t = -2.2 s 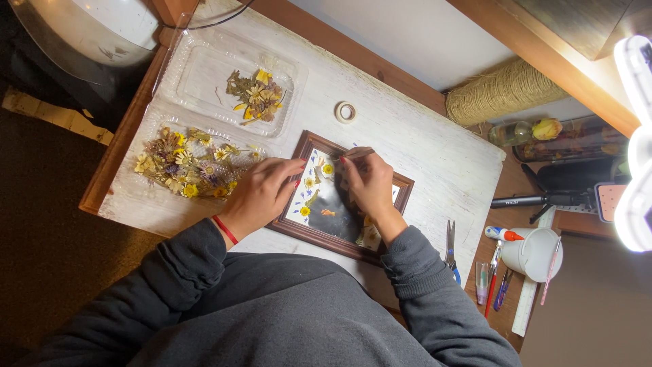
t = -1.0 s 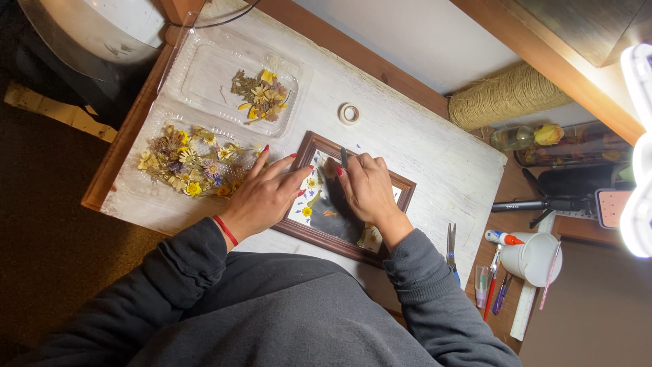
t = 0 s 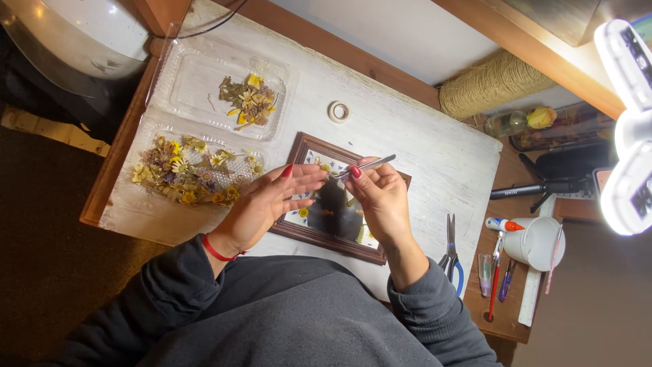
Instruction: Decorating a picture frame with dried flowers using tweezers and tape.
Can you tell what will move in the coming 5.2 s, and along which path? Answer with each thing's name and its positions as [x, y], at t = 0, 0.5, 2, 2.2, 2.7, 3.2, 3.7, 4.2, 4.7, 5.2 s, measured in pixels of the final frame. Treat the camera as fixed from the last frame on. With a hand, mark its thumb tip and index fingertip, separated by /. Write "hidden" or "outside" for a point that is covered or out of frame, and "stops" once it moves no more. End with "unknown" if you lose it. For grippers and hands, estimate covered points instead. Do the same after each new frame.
metal tweezers: [367, 166] [368, 172] [364, 178] [369, 175] [363, 172] [363, 173] [365, 174] [374, 181] [406, 202] [419, 215]
left hand: [286, 172]/[316, 168] [290, 171]/[325, 171] [301, 192]/[317, 169] [296, 189]/[301, 169] [315, 181]/[321, 167] [313, 182]/[322, 164] [313, 177]/[322, 162] [314, 162]/[318, 160] [333, 178]/[341, 179] [349, 197]/[357, 195]
right hand: [359, 171]/[360, 163] [359, 174]/[360, 167] [351, 178]/[358, 176] [354, 173]/[362, 175] [350, 167]/[358, 171] [349, 168]/[358, 171] [351, 169]/[359, 173] [361, 176]/[372, 179] [394, 198]/[409, 201] [407, 211]/[421, 213]

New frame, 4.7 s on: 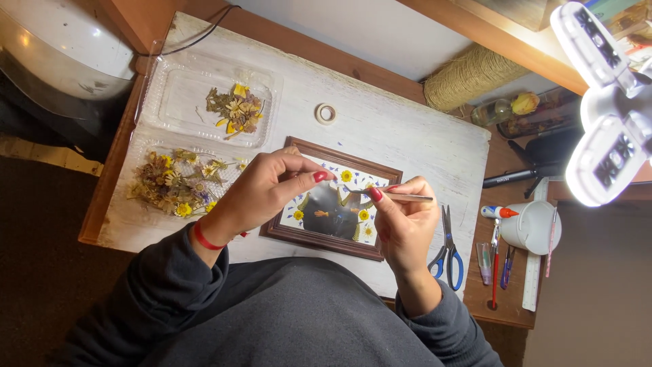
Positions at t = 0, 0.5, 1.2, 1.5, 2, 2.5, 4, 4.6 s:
metal tweezers: [392, 196] [406, 207] [404, 207] [403, 201] [389, 180] [398, 194] [412, 189] [350, 162]
left hand: [318, 178]/[327, 179] [334, 195]/[342, 193] [334, 198]/[341, 195] [320, 198]/[328, 195] [68, 266]/[66, 270] [53, 293]/[33, 310] [25, 223]/[18, 231] [275, 183]/[271, 179]
right hand: [381, 193]/[395, 194] [394, 204]/[408, 205] [393, 205]/[406, 206] [395, 198]/[406, 204] [378, 177]/[387, 184] [388, 191]/[400, 195] [399, 185]/[411, 190] [337, 159]/[346, 162]

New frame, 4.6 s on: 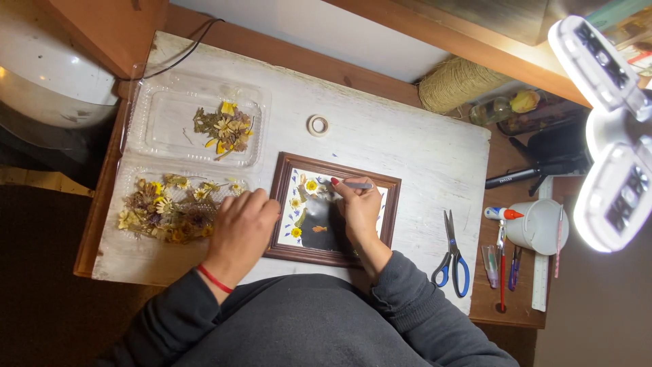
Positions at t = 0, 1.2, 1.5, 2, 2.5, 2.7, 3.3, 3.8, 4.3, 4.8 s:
left hand: [274, 214]/[270, 210] [298, 195]/[308, 177] [299, 195]/[309, 177] [298, 196]/[308, 177] [298, 195]/[309, 177] [296, 195]/[309, 178] stops

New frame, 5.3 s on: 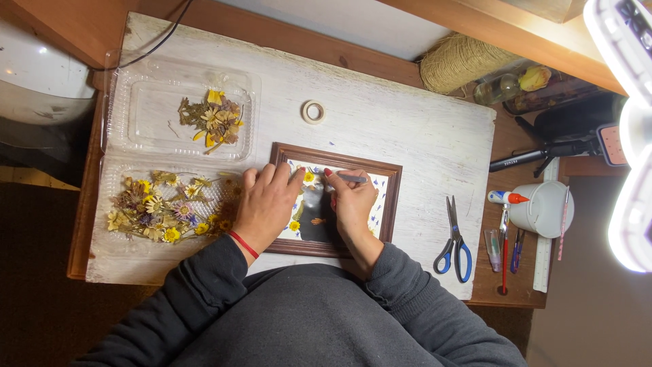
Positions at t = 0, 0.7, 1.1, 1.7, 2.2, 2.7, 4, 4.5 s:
metal tweezers: [344, 177] [346, 177] [346, 176] [345, 176] [344, 176] [344, 176] [342, 173] [376, 134]
left hand: [289, 188]/[300, 169] [294, 190]/[296, 175] [293, 189]/[297, 169] [288, 190]/[297, 169] [292, 190]/[300, 168] [294, 190]/[300, 170] [284, 190]/[293, 169] [268, 200]/[273, 179]
right hand: [329, 172]/[339, 178] [330, 171]/[340, 178] [330, 171]/[341, 176] [328, 169]/[338, 176] [328, 171]/[337, 178] [328, 171]/[337, 176] [328, 170]/[338, 174] [367, 139]/[372, 135]

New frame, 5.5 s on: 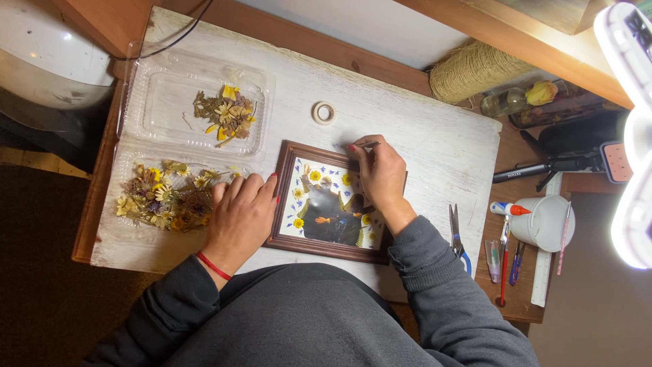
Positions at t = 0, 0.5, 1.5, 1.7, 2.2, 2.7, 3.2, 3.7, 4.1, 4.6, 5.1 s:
metal tweezers: [361, 146] [338, 158] [336, 160] [336, 159] [337, 161] [337, 162] [336, 162] [343, 160] [347, 172] [353, 163] [349, 144]
left hand: [275, 202]/[273, 177] [284, 199]/[289, 181] [298, 188]/[309, 170] [298, 189]/[309, 170] [299, 190]/[310, 171] [299, 191]/[310, 172] [298, 190]/[309, 171] [298, 191]/[309, 172] [275, 195]/[280, 178] [261, 215]/[265, 195] [249, 221]/[252, 198]
right hand: [357, 147]/[361, 143] [334, 162]/[338, 156] [332, 164]/[336, 158] [332, 164]/[337, 158] [332, 166]/[336, 160] [332, 167]/[336, 159] [332, 168]/[335, 159] [338, 164]/[340, 159] [346, 179]/[344, 182] [346, 174]/[335, 168] [339, 145]/[331, 150]

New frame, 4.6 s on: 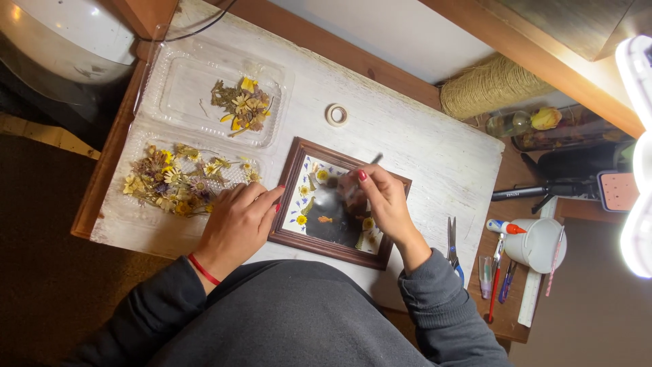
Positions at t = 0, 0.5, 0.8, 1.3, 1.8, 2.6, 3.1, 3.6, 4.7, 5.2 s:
metal tweezers: [369, 166] [366, 146] [349, 153] [340, 158] [340, 158] [388, 133] [386, 140] [384, 147] stops
white tape roll: [336, 114] [336, 114] [336, 114] [336, 114] [336, 114] [336, 114] [338, 115] [316, 228] [332, 279] [336, 278]
left hand: [274, 208]/[280, 189] [262, 213]/[267, 191] [261, 214]/[266, 193] [259, 214]/[263, 193] [260, 213]/[263, 193] [271, 221]/[263, 222] [273, 231]/[267, 229] [304, 243]/[311, 221] [332, 320]/[332, 296] [337, 310]/[332, 291]
right hand: [360, 176]/[350, 169] [355, 148]/[345, 152] [337, 156]/[337, 157] [331, 162]/[333, 161] [330, 161]/[332, 161] [383, 151]/[398, 147] [351, 134]/[354, 115] [326, 235]/[319, 220] [353, 275]/[363, 251] [352, 279]/[372, 249]

